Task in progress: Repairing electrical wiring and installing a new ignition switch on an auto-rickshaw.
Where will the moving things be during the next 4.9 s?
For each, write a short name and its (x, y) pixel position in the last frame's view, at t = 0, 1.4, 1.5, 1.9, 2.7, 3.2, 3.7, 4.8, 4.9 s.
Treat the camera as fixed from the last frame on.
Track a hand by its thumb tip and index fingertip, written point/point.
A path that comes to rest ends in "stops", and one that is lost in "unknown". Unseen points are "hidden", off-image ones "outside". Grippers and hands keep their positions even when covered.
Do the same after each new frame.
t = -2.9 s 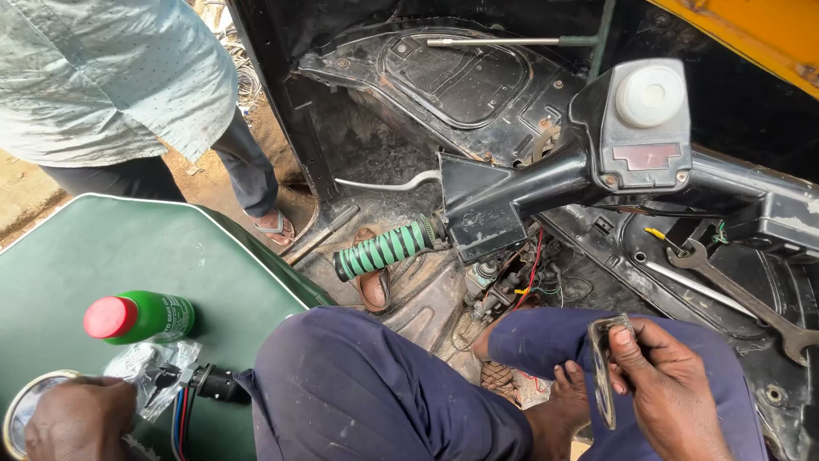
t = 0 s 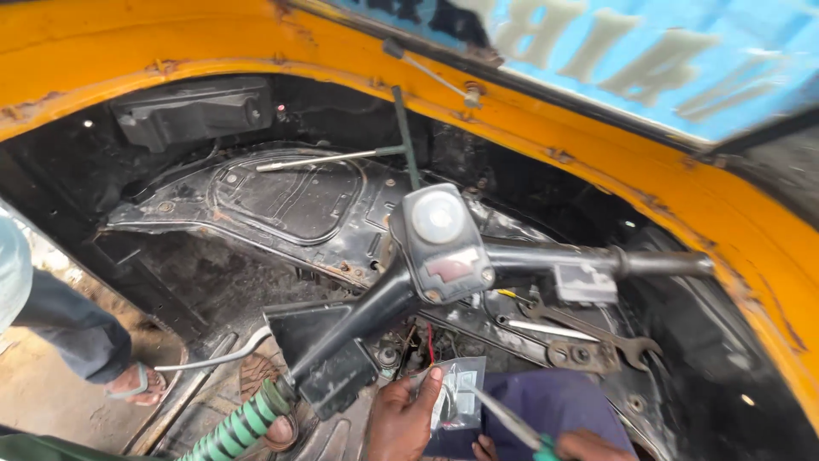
red push-button switch with blue connector: (450, 401) hidden hidden (461, 437) outside outside (460, 424) (470, 433) (471, 429)
small clear plastic packet: (456, 394) (447, 416) (449, 436) (465, 435) outside outside (459, 422) hidden hidden
left hand: (441, 375)/(448, 381) (463, 431)/(451, 419) (458, 427)/(447, 416) (471, 450)/(472, 406) outside outside/(461, 389) (462, 449)/(437, 400) (480, 454)/(473, 409) (479, 453)/(472, 414)

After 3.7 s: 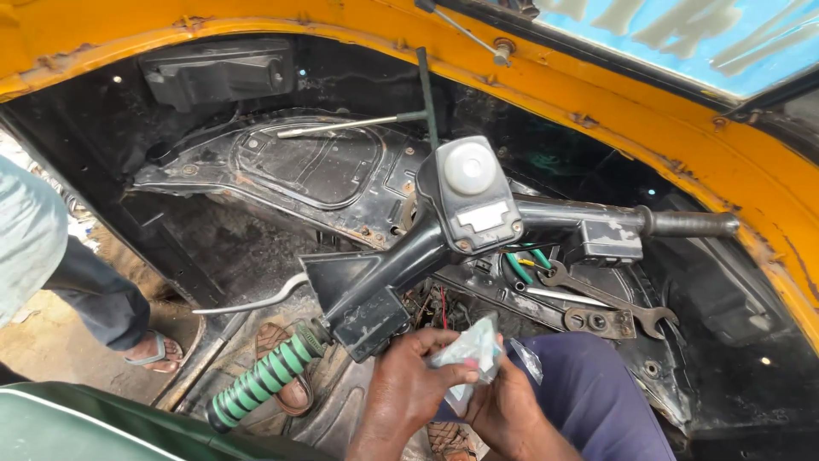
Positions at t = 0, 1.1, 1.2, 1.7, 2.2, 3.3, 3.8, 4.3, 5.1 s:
red push-button switch with blue connector: (470, 361) (479, 367) (479, 364) (487, 360) (496, 358) (495, 344) (496, 345) (495, 350) (488, 360)
left hand: (472, 376)/(449, 339) (488, 384)/(481, 349) (487, 383)/(480, 352) (495, 378)/(485, 344) (500, 375)/(490, 347) (489, 350)/(488, 336) (491, 356)/(488, 342) (495, 368)/(489, 343) (497, 371)/(491, 352)
right hand: (499, 338)/(459, 342) (519, 349)/(506, 331) (523, 348)/(516, 320) (551, 334)/(562, 309) (510, 347)/(497, 340) (509, 345)/(502, 331) (519, 332)/(511, 307) (515, 344)/(510, 308) (515, 338)/(505, 315)

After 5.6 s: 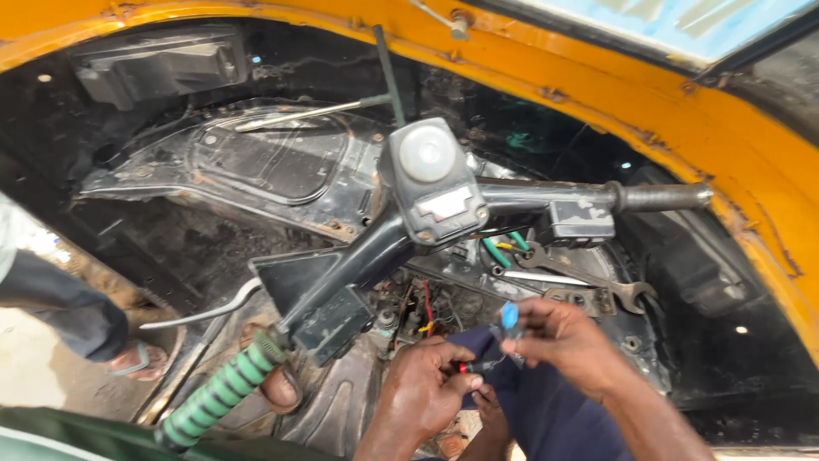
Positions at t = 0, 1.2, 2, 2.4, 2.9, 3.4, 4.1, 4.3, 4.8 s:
L-shaped metal bracket with holes: (582, 300) (565, 298) (567, 298) (595, 350) (523, 355) (511, 356) (515, 366) (506, 373) (489, 383)
red push-button switch with blue connector: (467, 368) (443, 379) (452, 353) (451, 336) (448, 341) (454, 345) (489, 364) (501, 374) (499, 371)
left hand: (479, 381)/(473, 360) (449, 391)/(448, 373) (454, 366)/(454, 342) (452, 355)/(450, 332) (451, 360)/(445, 340) (456, 364)/(452, 344) (473, 378)/(472, 346) (481, 384)/(483, 353) (478, 372)/(483, 358)
right hand: (506, 347)/(497, 315) (563, 306)/(588, 300) (588, 297)/(612, 305) (627, 315)/(630, 300) (564, 349)/(570, 341) (547, 342)/(555, 336) (553, 360)/(543, 333) (551, 361)/(538, 337) (522, 351)/(516, 330)

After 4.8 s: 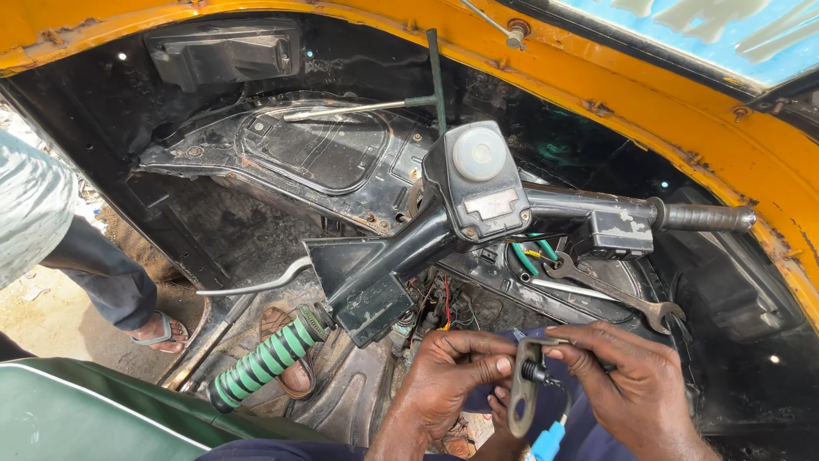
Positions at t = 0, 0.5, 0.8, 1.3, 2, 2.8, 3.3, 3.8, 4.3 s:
L-shaped metal bracket with holes: (525, 380) (527, 380) (514, 373) (464, 353) (466, 354) (468, 355) (467, 356) (470, 348) (470, 346)
red push-button switch with blue connector: (531, 371) (530, 377) (519, 360) (471, 349) (490, 351) (482, 360) (481, 363) (482, 339) (483, 342)
left hand: (511, 370)/(516, 358) (506, 365)/(512, 361) (501, 358)/(510, 348) (472, 357)/(473, 324) (469, 380)/(465, 343) (470, 368)/(465, 326) (470, 364)/(470, 327) (475, 356)/(472, 326) (477, 352)/(473, 326)
right hand: (555, 354)/(550, 333) (549, 360)/(542, 334) (542, 345)/(538, 321) (536, 355)/(528, 331) (487, 370)/(474, 336) (495, 386)/(488, 355) (496, 380)/(490, 351) (492, 360)/(519, 372) (490, 358)/(519, 335)

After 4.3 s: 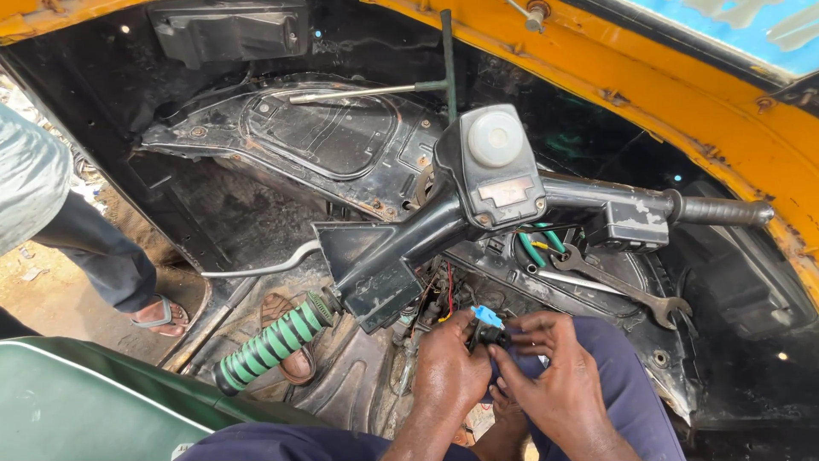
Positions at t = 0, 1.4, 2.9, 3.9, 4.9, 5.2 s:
L-shaped metal bracket with holes: (476, 336) (481, 332) (477, 332) (472, 332) (468, 378) (470, 376)
red push-button switch with blue connector: (490, 332) (491, 331) (488, 330) (483, 327) (465, 362) (468, 362)
large dark open-ended wrench: (621, 284) (621, 284) (621, 284) (621, 284) (597, 276) (607, 265)
left hand: (484, 342)/(479, 315) (483, 349)/(468, 291) (483, 339)/(463, 296) (480, 341)/(464, 299) (455, 308)/(489, 326) (460, 300)/(493, 336)
right hand: (497, 347)/(526, 325) (497, 351)/(509, 319) (487, 340)/(508, 312) (485, 341)/(499, 304) (597, 285)/(609, 267) (611, 283)/(622, 275)

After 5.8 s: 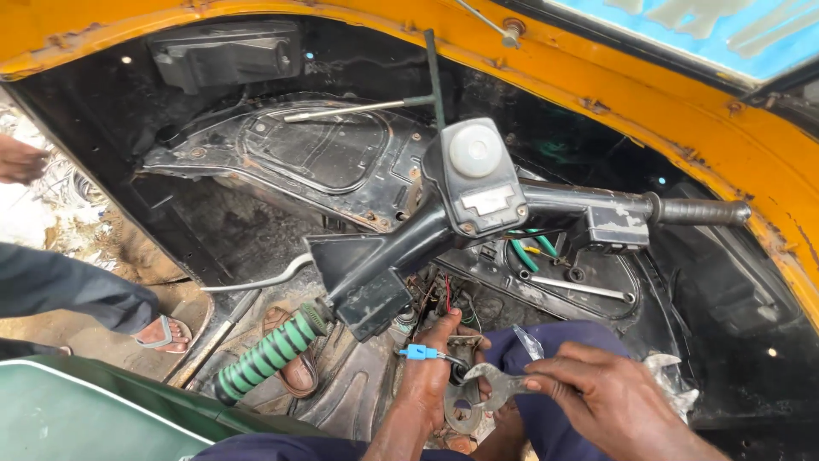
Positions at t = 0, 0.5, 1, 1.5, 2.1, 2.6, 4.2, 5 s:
L-shaped metal bracket with holes: (463, 392) (462, 390) (465, 376) (451, 375) hidden hidden hidden hidden
red push-button switch with blue connector: (458, 369) (461, 372) (462, 377) (444, 376) (446, 334) (473, 328) (483, 349) (495, 352)
large dark open-ended wrench: (540, 384) (515, 378) (497, 414) (473, 427) (601, 266) hidden (601, 281) (601, 281)
ignition switch with key and wires: hidden hidden hidden hidden hidden outside hidden (514, 382)
left hand: (451, 311)/(481, 345) (455, 311)/(484, 346) (448, 322)/(478, 344) (434, 329)/(462, 345) (438, 338)/(432, 333) (450, 337)/(443, 319) (467, 345)/(462, 327) (506, 402)/(491, 353)
right hand: (535, 389)/(531, 368) (515, 379)/(517, 369) (500, 411)/(499, 427) (494, 422)/(485, 409) (592, 260)/(604, 243) (586, 254)/(601, 257) unknown

